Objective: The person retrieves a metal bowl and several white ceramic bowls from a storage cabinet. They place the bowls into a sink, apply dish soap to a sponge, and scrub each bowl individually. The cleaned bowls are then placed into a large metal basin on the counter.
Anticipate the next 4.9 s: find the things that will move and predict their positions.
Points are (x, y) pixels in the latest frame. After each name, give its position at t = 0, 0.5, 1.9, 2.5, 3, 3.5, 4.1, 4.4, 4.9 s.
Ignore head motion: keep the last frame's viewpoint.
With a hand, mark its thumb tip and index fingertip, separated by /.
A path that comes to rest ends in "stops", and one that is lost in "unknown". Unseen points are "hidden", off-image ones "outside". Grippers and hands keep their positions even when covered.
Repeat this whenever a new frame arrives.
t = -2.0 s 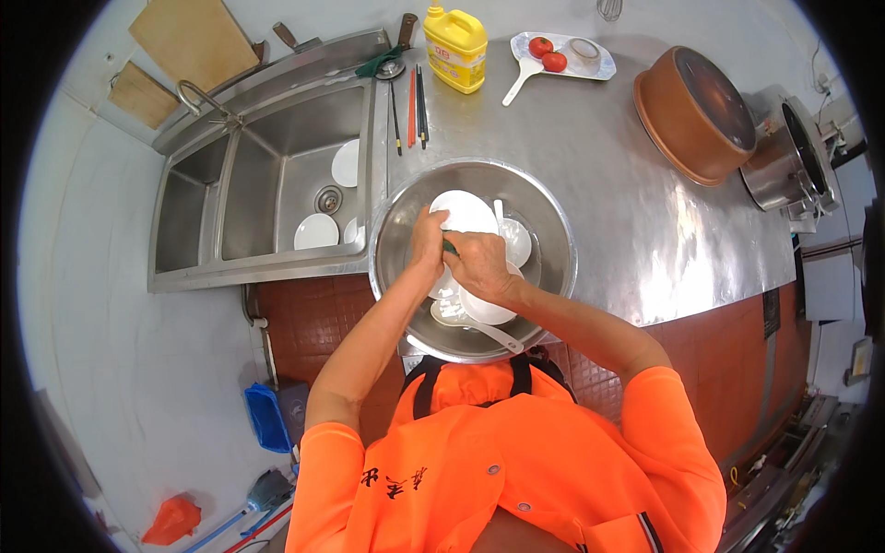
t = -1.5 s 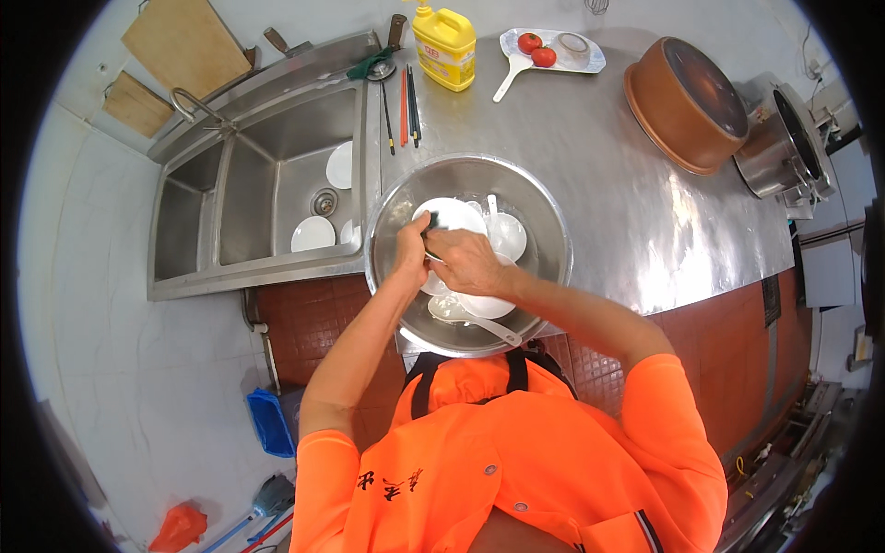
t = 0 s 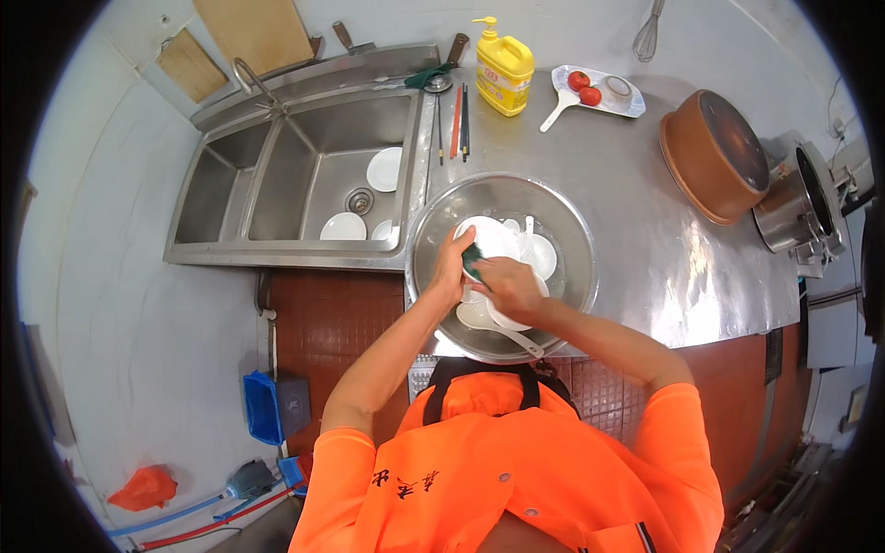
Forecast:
small white ceramic bowl: (485, 242) (483, 237) (493, 285) (477, 247) (485, 260) (483, 263) (479, 236) (489, 227) (485, 230)
green scouring pad: (472, 260) (468, 246) (480, 262) (476, 252) (496, 263) (491, 239) (477, 198) (516, 202) (496, 201)
left hand: (469, 225)/(477, 230) (457, 218)/(469, 223) (465, 270)/(484, 251) (457, 254)/(468, 227) (475, 293)/(476, 285) (483, 265)/(481, 261) (468, 223)/(469, 217) (462, 221)/(467, 215) (469, 226)/(468, 225)
right hand: (478, 290)/(479, 272) (469, 278)/(471, 261) (481, 255)/(491, 235) (472, 239)/(491, 219) (510, 259)/(495, 249) (505, 238)/(500, 240) (483, 209)/(481, 200) (519, 224)/(518, 215) (502, 207)/(503, 199)

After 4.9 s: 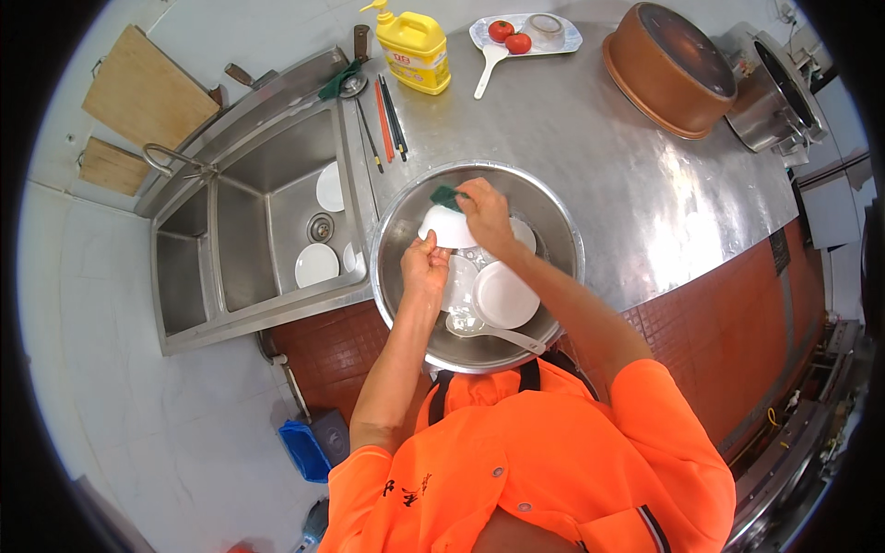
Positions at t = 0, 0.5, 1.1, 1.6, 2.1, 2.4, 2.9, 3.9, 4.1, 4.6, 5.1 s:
small white ceramic bowl: (448, 227) (452, 243) (451, 237) (455, 227) (461, 219) (458, 217) (466, 245) (291, 225) (298, 227) (278, 218) (278, 218)
green scouring pad: (447, 198) (452, 211) (486, 237) (513, 257) (523, 237) (523, 237) (529, 246) (540, 264) (561, 269) (546, 249) (523, 260)
left hand: (430, 230)/(429, 228) (433, 236)/(435, 231) (433, 230)/(431, 225) (477, 246)/(478, 237) (440, 233)/(432, 201) (449, 232)/(429, 202) (448, 251)/(469, 228) (289, 237)/(286, 232) (299, 236)/(297, 235) (308, 202)/(314, 193) (451, 251)/(455, 240)
right hand: (456, 202)/(454, 193) (464, 206)/(462, 201) (487, 229)/(485, 226) (473, 223)/(475, 237) (464, 217)/(471, 208) (464, 218)/(467, 219) (502, 235)/(492, 224) (543, 271)/(550, 259) (564, 275)/(569, 261) (553, 240)/(554, 229) (526, 251)/(530, 243)

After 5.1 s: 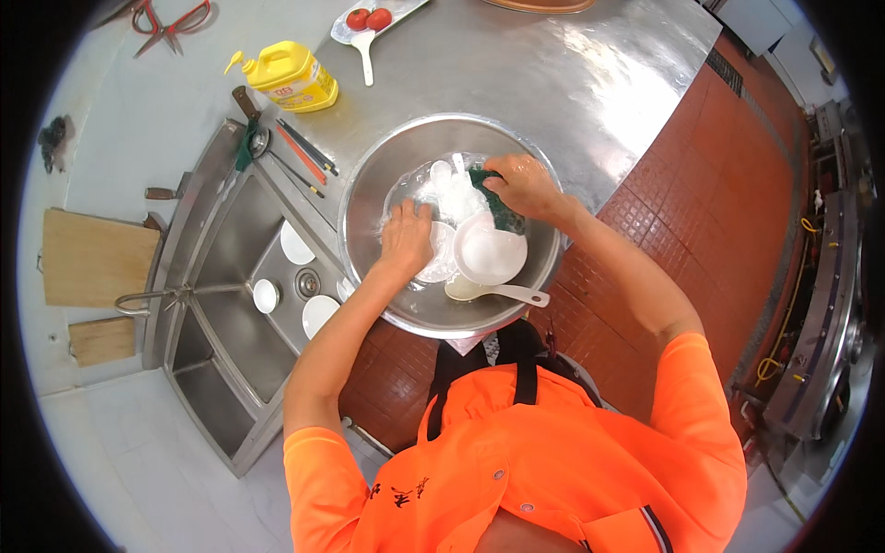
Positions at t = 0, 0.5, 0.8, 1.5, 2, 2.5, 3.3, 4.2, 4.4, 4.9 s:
green scouring pad: (492, 194) (504, 214) (504, 218) (483, 200) (453, 191) (449, 190) (449, 206) (452, 202) stops
white ceramic bowl: (489, 250) (496, 253) (487, 243) (446, 190) (425, 196) (433, 213) (429, 208) (434, 197) (436, 210) (439, 204)
left hand: (424, 226)/(422, 215) (464, 243)/(467, 237) (461, 247)/(455, 227) (449, 210)/(426, 181) (434, 213)/(409, 179) (429, 226)/(425, 188) (422, 229)/(408, 189) (428, 223)/(417, 180) stops
right hand: (491, 184)/(489, 175) (500, 206)/(498, 194) (501, 220)/(501, 204) (471, 201)/(476, 207) (446, 195)/(452, 202) (444, 198)/(462, 197) (442, 208)/(457, 202) (442, 207)/(453, 212) (445, 196)/(462, 192) (447, 200)/(464, 193)

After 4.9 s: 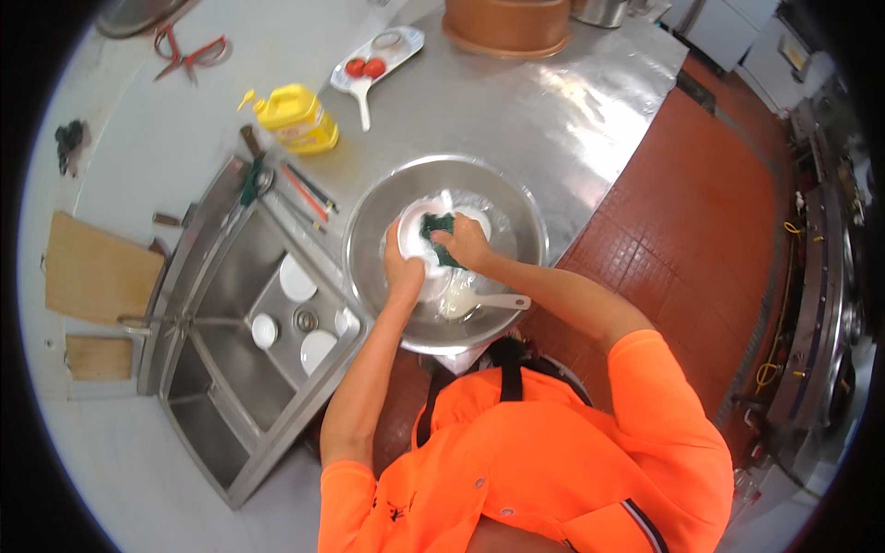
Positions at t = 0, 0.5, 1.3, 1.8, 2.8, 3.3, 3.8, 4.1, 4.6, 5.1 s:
white ceramic bowl: (427, 235) (432, 237) (425, 222) (421, 225) (425, 227) (428, 228) (426, 222) (442, 261) (439, 252) (432, 259)
left hand: (414, 258)/(404, 219) (408, 256)/(409, 215) (415, 251)/(403, 213) (414, 255)/(396, 219) (417, 255)/(401, 218) (409, 254)/(402, 215) (412, 251)/(399, 208) (413, 269)/(421, 228) (413, 270)/(418, 225) (415, 279)/(413, 237)
right hand: (434, 235)/(450, 228) (431, 229)/(447, 219) (429, 240)/(441, 246) (426, 243)/(436, 254) (427, 244)/(435, 250) (427, 242)/(436, 248) (425, 232)/(432, 244) (429, 242)/(448, 225) (432, 236)/(447, 220) (431, 255)/(454, 230)

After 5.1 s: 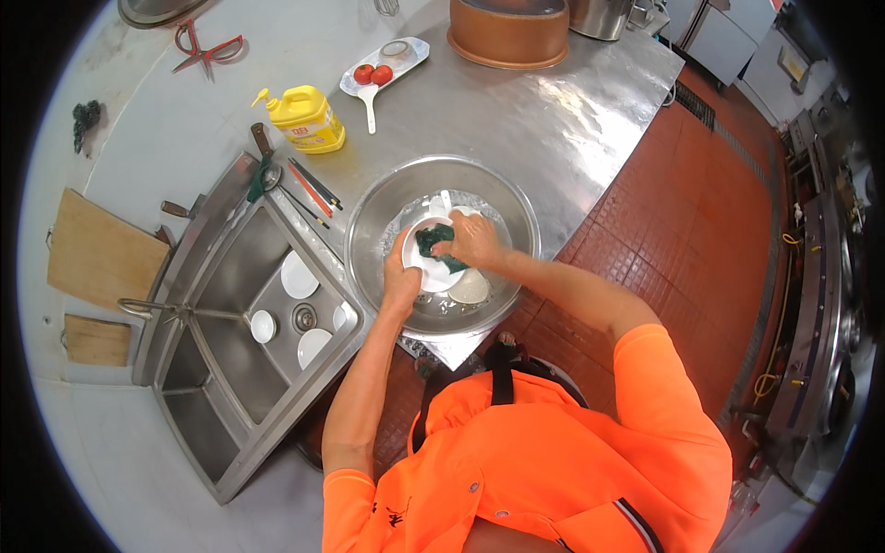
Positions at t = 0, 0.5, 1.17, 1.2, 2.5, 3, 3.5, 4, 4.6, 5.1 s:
green scouring pad: (437, 243) (438, 246) (473, 210) (467, 216) (402, 255) (440, 215) (431, 213) (443, 232) (472, 227) (449, 245)
white ceramic bowl: (433, 253) (419, 243) (410, 239) (409, 239) hidden (431, 252) (410, 256) (411, 255) (445, 260) (432, 259)
left hand: (416, 271)/(416, 231) (406, 263)/(406, 227) (407, 263)/(405, 241) (406, 263)/(403, 241) (423, 257)/(381, 208) (420, 262)/(394, 214) (402, 247)/(392, 224) (415, 252)/(407, 247) (424, 260)/(425, 236) (420, 265)/(415, 241)
right hand: (432, 250)/(456, 227) (429, 251)/(446, 227) (467, 194)/(467, 207) (464, 198)/(466, 210) (415, 251)/(401, 237) (438, 236)/(437, 218) (437, 197)/(414, 207) (442, 221)/(439, 225) (460, 241)/(461, 244) (493, 232)/(493, 229)

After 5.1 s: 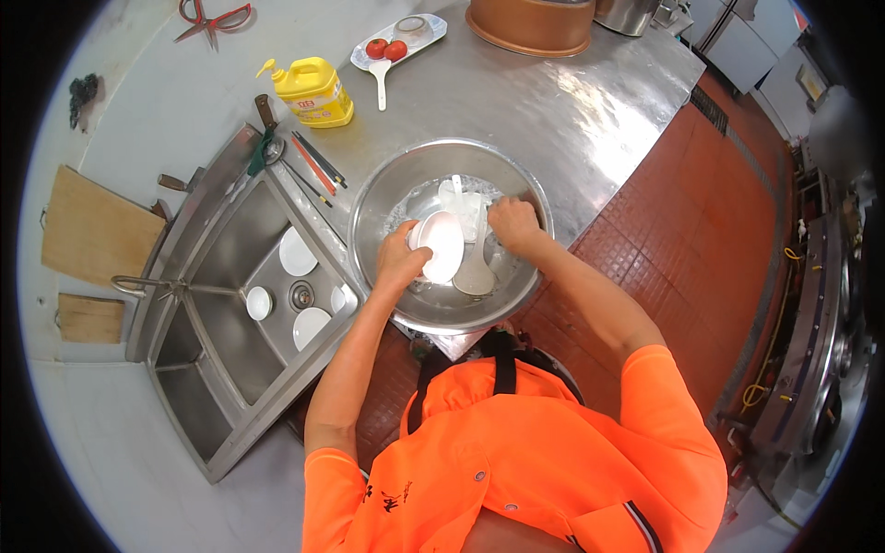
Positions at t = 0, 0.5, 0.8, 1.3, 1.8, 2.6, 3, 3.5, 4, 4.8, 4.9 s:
green scouring pad: (457, 232) (433, 249) (432, 228) (507, 269) (431, 227) (423, 248) (429, 231) (437, 207) (404, 207) (403, 246) (389, 252)
left hand: (426, 252)/(422, 226) (432, 225)/(437, 223) (419, 217)/(443, 231) (429, 229)/(419, 223) (417, 215)/(429, 222) (405, 217)/(426, 222) (422, 221)/(416, 216) (416, 212)/(429, 218) (402, 212)/(431, 225) (437, 252)/(405, 204) (419, 240)/(386, 205)
right hand: (502, 221)/(502, 218) (444, 249)/(443, 240) (425, 240)/(425, 243) (499, 248)/(496, 242) (438, 233)/(441, 223) (426, 246)/(430, 249) (493, 241)/(489, 237) (449, 222)/(447, 215) (414, 225)/(421, 217) (410, 256)/(405, 238) (408, 269)/(396, 247)

